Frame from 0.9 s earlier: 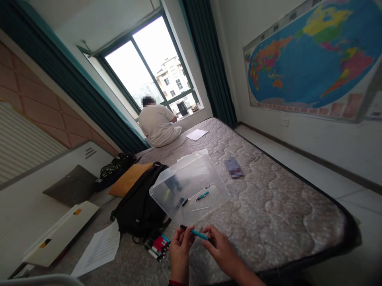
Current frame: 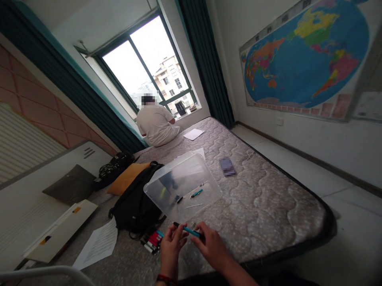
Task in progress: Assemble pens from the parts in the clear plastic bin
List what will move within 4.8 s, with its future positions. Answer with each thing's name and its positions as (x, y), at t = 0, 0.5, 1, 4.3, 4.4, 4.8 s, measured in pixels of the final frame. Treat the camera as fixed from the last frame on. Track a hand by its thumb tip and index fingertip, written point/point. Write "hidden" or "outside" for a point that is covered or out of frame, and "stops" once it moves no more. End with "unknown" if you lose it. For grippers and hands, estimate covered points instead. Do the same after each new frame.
teal pen with black grip: (189, 230) (189, 232) (189, 230) outside outside outside
left hand: (184, 226)/(180, 226) (184, 227)/(180, 228) (184, 226)/(180, 226) outside outside (133, 275)/(147, 251)

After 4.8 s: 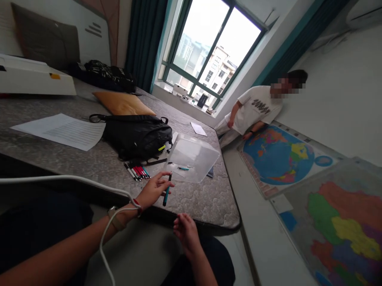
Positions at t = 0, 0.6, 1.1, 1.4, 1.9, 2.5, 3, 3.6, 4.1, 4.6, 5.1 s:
left hand: (173, 182)/(172, 176) (173, 181)/(174, 184) (172, 186)/(171, 191) (171, 187)/(170, 190) (171, 187)/(169, 189) (171, 186)/(170, 191) stops
right hand: (181, 213)/(179, 216) (174, 179)/(171, 181) (177, 180)/(176, 182) (185, 179)/(184, 180) (171, 182)/(169, 184) (174, 181)/(172, 183) stops

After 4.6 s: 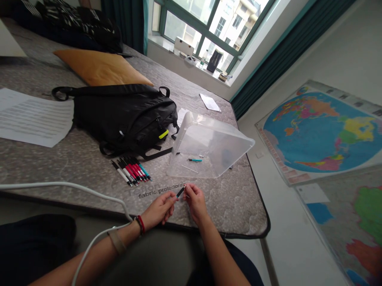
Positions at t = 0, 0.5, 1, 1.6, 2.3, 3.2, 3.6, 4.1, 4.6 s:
teal pen with black grip: (177, 197) (176, 200) (172, 196) (173, 194) (181, 197) (183, 200) stops
left hand: (179, 197)/(177, 201) (178, 197)/(178, 204) (177, 192)/(175, 197) (177, 193)/(173, 196) (182, 201)/(177, 203) (185, 204)/(178, 206) stops
right hand: (187, 186)/(185, 187) (185, 187)/(184, 189) (190, 176)/(190, 176) (189, 160)/(184, 160) (191, 190)/(191, 186) (197, 194)/(197, 188) (196, 195)/(197, 189) (197, 194)/(197, 190) (195, 196)/(193, 188)

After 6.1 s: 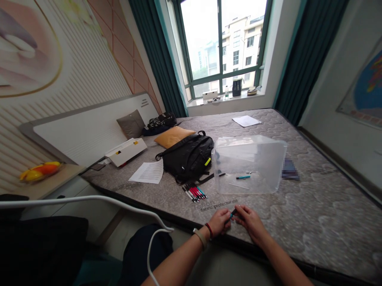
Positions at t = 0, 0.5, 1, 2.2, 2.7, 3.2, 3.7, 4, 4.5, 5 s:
teal pen with black grip: (232, 215) (232, 214) (233, 215) (233, 213) (234, 212) (236, 219) (238, 222) stops
left hand: (232, 212)/(233, 218) (232, 212)/(233, 219) (232, 212)/(234, 218) (233, 214)/(233, 217) (237, 216)/(232, 218) (239, 220)/(239, 223) (241, 225)/(241, 225) (243, 229)/(240, 230) (241, 227)/(242, 231) (241, 225)/(241, 229)

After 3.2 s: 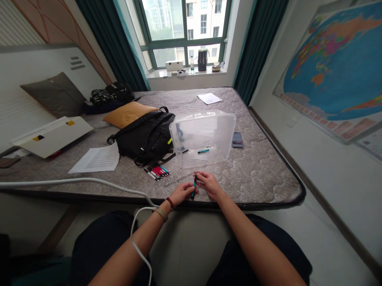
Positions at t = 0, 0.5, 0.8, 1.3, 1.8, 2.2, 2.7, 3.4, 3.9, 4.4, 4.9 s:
teal pen with black grip: (194, 188) (196, 189) (196, 189) (196, 190) (195, 189) (198, 182) (217, 164) (219, 162) (221, 162) (220, 163) (224, 162)
left hand: (196, 188)/(197, 190) (198, 191)/(199, 191) (200, 193)/(198, 195) (198, 192)/(199, 195) (197, 191)/(198, 194) (200, 183)/(199, 183) (191, 151)/(192, 148) (189, 157)/(190, 152) (202, 155)/(203, 154) (205, 155)/(203, 156) (206, 163)/(205, 163)
right hand: (197, 174)/(195, 174) (195, 176)/(194, 177) (195, 176)/(195, 178) (195, 177)/(195, 179) (196, 176)/(194, 177) (200, 171)/(197, 174) (223, 157)/(218, 159) (224, 157)/(221, 158) (226, 160)/(225, 160) (226, 160)/(225, 159) (230, 158)/(230, 161)

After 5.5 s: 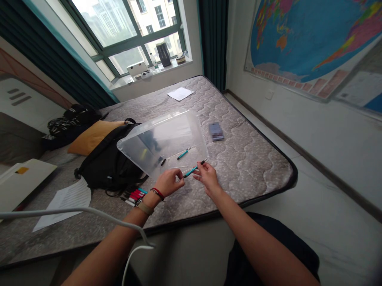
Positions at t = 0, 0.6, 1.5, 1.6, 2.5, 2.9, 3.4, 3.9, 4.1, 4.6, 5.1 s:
teal pen with black grip: (193, 170) (187, 179) (183, 186) (183, 185) (182, 185) (183, 185) (185, 199) (182, 198) (180, 195) stops
left hand: (182, 180)/(181, 180) (180, 191)/(177, 190) (179, 195)/(179, 196) (178, 195)/(179, 196) (176, 195)/(176, 196) (176, 195)/(176, 197) (175, 207)/(176, 208) (176, 203)/(176, 204) (177, 201)/(175, 203) (175, 197)/(174, 200) (174, 207)/(173, 207)
right hand: (197, 162)/(199, 165) (188, 171)/(191, 174) (190, 174)/(189, 172) (190, 175)/(190, 173) (187, 174)/(190, 173) (186, 174)/(189, 173) (191, 196)/(192, 188) (185, 197)/(189, 189) (181, 193)/(186, 188) (177, 193)/(181, 186) (176, 194)/(181, 190)

